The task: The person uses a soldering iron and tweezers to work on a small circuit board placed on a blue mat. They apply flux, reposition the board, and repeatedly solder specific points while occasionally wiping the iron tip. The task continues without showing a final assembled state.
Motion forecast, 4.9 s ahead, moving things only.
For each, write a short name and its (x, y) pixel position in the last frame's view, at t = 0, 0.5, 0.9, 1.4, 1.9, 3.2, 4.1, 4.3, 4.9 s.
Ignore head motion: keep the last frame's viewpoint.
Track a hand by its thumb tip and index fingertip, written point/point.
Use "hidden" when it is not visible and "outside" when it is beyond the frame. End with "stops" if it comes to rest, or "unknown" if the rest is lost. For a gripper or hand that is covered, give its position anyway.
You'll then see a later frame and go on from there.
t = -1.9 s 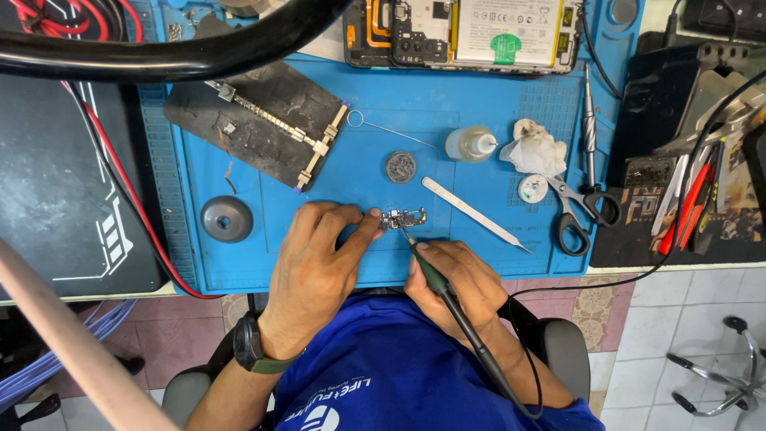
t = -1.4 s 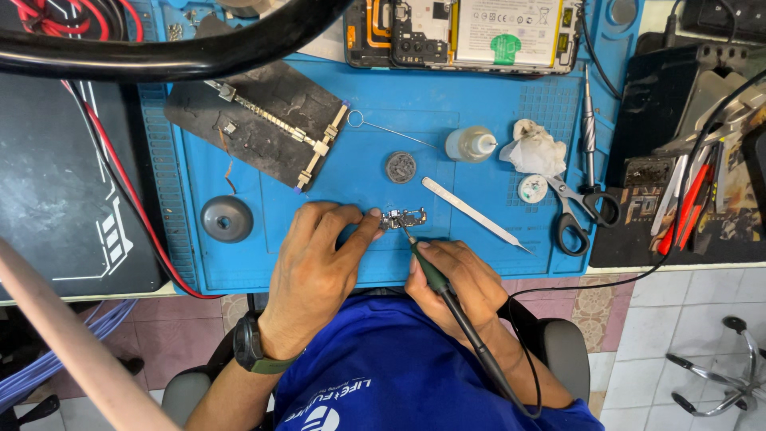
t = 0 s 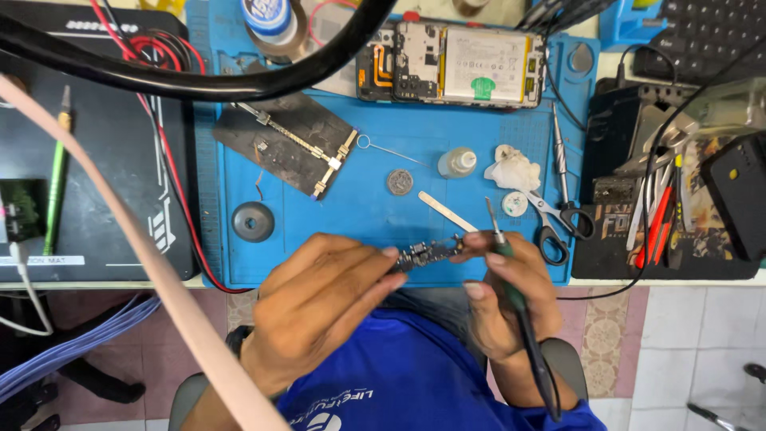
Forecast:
small black circuit board: (427, 254) (513, 415) outside (495, 354) (494, 326) (498, 336) (499, 340) (498, 334) (490, 299)
green-handled soldering iron: (517, 299) (646, 430) outside (542, 407) (552, 392) (540, 392) (546, 402) (549, 406) (556, 400)
left hand: (400, 280)/(389, 252) outside outside (454, 400)/(448, 394) (444, 345)/(433, 333) (443, 364)/(448, 359) (444, 366)/(446, 367) (449, 348)/(441, 345) (444, 306)/(438, 291)
right hand: (470, 284)/(492, 258) (557, 408)/(644, 413) outside/(660, 403) (537, 413)/(567, 405) (533, 372)/(570, 377) (521, 372)/(560, 380) (528, 374)/(564, 381) (538, 374)/(576, 378) (526, 364)/(569, 354)

